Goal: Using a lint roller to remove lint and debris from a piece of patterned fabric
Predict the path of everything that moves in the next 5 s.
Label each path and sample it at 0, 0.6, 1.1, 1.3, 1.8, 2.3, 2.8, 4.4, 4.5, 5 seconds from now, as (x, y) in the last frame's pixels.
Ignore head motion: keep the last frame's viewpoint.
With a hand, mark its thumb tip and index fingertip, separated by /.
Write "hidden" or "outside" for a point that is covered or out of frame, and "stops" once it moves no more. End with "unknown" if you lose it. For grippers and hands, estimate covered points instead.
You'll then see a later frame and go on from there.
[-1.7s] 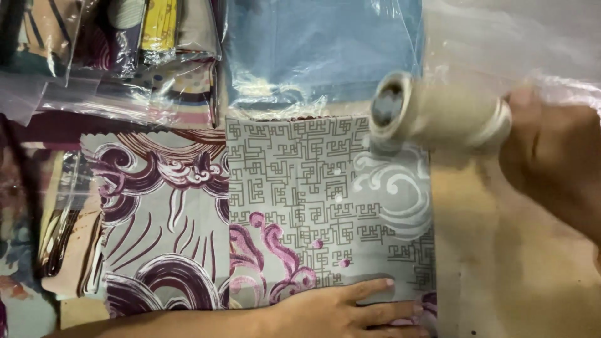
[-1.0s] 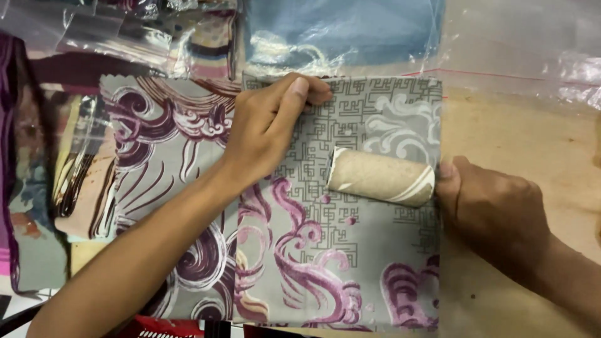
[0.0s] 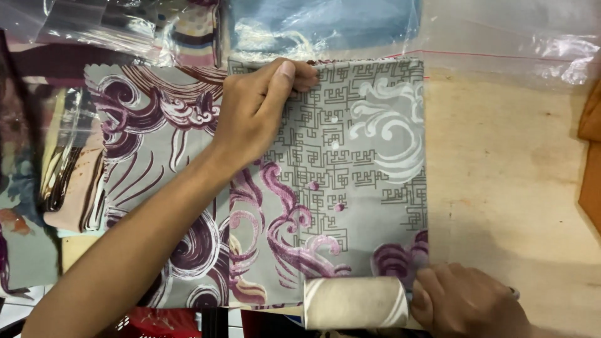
lint roller with beige roll and gray-white handle: (357, 302) (326, 189) (301, 223) (301, 256) (301, 309) (303, 244) (298, 187) hidden (386, 149) (378, 200)
left hand: (287, 67)/(313, 73) (255, 36)/(270, 87) (253, 49)/(273, 95) (254, 51)/(272, 96) (256, 45)/(272, 94) outside (318, 296)/(343, 275) (261, 281)/(238, 298) (259, 282)/(237, 298) (264, 268)/(221, 295)
right hand: (421, 286)/(431, 297) (394, 174)/(411, 202) (357, 203)/(372, 220) (353, 233)/(367, 243) (357, 271)/(372, 284) (356, 217)/(375, 233) (352, 160)/(369, 180) unknown

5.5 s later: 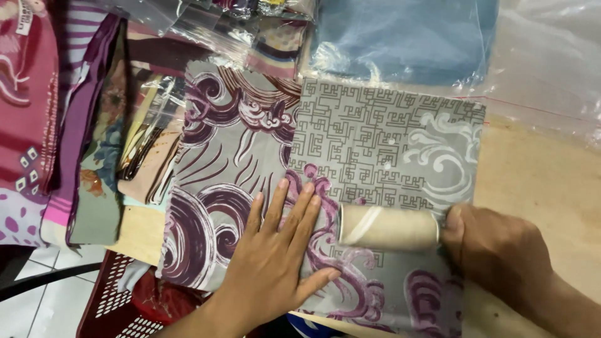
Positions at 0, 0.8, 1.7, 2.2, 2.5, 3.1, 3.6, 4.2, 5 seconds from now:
lint roller with beige roll and gray-white handle: (390, 228) (401, 117) (390, 152) (365, 226) (353, 269) (414, 240) (398, 289) (465, 318) hidden
left hand: (339, 274)/(318, 198) (340, 274)/(317, 198) (343, 103)/(359, 81) (342, 128)/(370, 98) (337, 123)/(371, 96) (380, 178)/(409, 147) (379, 191)/(405, 154) (400, 269)/(437, 233) (389, 307)/(435, 312)
right hand: (456, 217)/(468, 240) (464, 111)/(479, 140) (455, 163)/(463, 183) (435, 234)/(441, 257) (421, 271)/(431, 290) (495, 251)/(497, 271) (468, 296)/(472, 308) (533, 324)/(531, 328) unknown

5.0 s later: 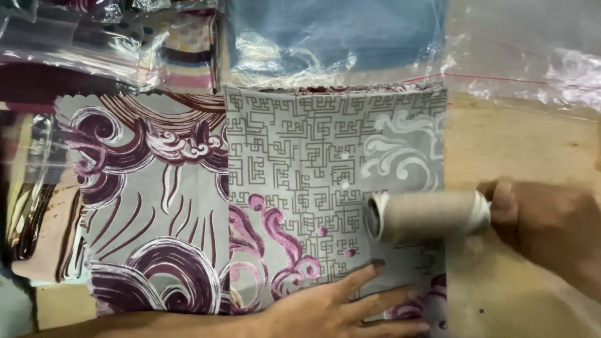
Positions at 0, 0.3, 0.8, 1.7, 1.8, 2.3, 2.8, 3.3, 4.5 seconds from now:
lint roller with beige roll and gray-white handle: hidden hidden hidden (384, 87) (397, 66) (345, 180) (348, 70) (404, 118) outside
left hand: (370, 330)/(418, 331) (372, 322)/(421, 334) (368, 333)/(416, 332) (362, 321)/(405, 325) (362, 326)/(408, 329) (359, 332)/(406, 331) (358, 325)/(398, 322) (273, 143)/(295, 108) (294, 157)/(302, 99)

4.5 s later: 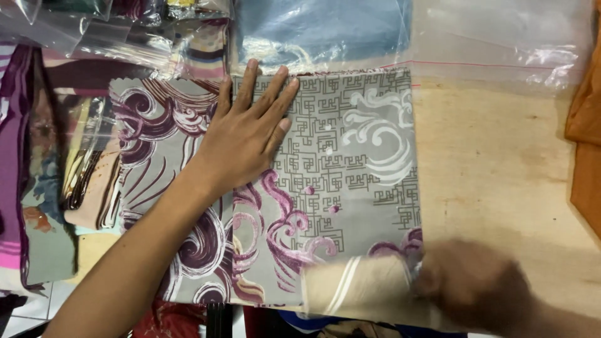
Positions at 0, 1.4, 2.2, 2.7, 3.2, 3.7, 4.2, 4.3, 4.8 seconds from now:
lint roller with beige roll and gray-white handle: (358, 287) (424, 243) (427, 115) (397, 133) (367, 151) (371, 98) (366, 77) (345, 105) (328, 111)
left hand: (290, 126)/(296, 80) (355, 205)/(367, 149) (362, 298)/(406, 283) (365, 288)/(405, 281) (365, 290)/(406, 284) (356, 302)/(406, 290) (367, 293)/(403, 282) (365, 296)/(403, 283) (234, 62)/(264, 71)
right hand: (425, 262)/(435, 271) (499, 224)/(487, 229) (497, 105)/(508, 134) unknown

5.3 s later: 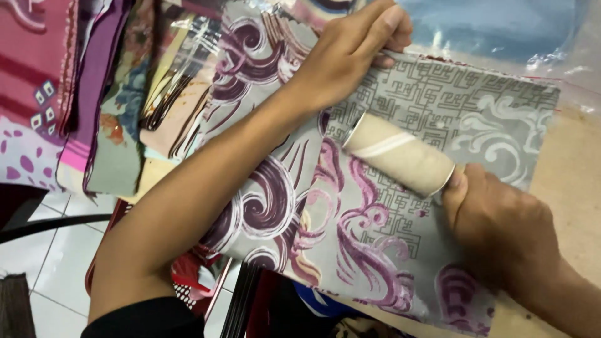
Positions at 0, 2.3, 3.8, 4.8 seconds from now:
lint roller with beige roll and gray-white handle: (400, 155) (385, 165) (457, 55) (485, 97)
left hand: (395, 16)/(408, 36) (434, 319)/(445, 315) (406, 309)/(467, 314) (421, 309)/(458, 312)
right hand: (456, 179)/(470, 195) (457, 156)/(472, 181) (536, 63)/(543, 104) (563, 111)/(561, 147)

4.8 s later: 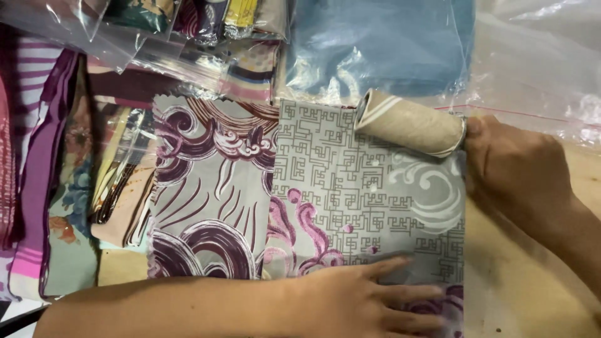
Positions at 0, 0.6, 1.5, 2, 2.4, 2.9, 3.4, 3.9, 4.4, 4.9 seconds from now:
lint roller with beige roll and gray-white handle: (411, 124) (382, 182) (419, 203) outside (415, 284) (452, 221) (496, 118) (442, 195) outside (419, 287)
left hand: outside (316, 104)/(308, 147) (324, 107)/(306, 154) (325, 107)/(303, 157) (325, 108)/(305, 158) (332, 121)/(304, 161) (350, 149)/(339, 151) (374, 200)/(387, 136) stops
right hand: (476, 128)/(486, 158) (434, 244)/(435, 204) (486, 261)/(479, 233) outside/(447, 319) unknown

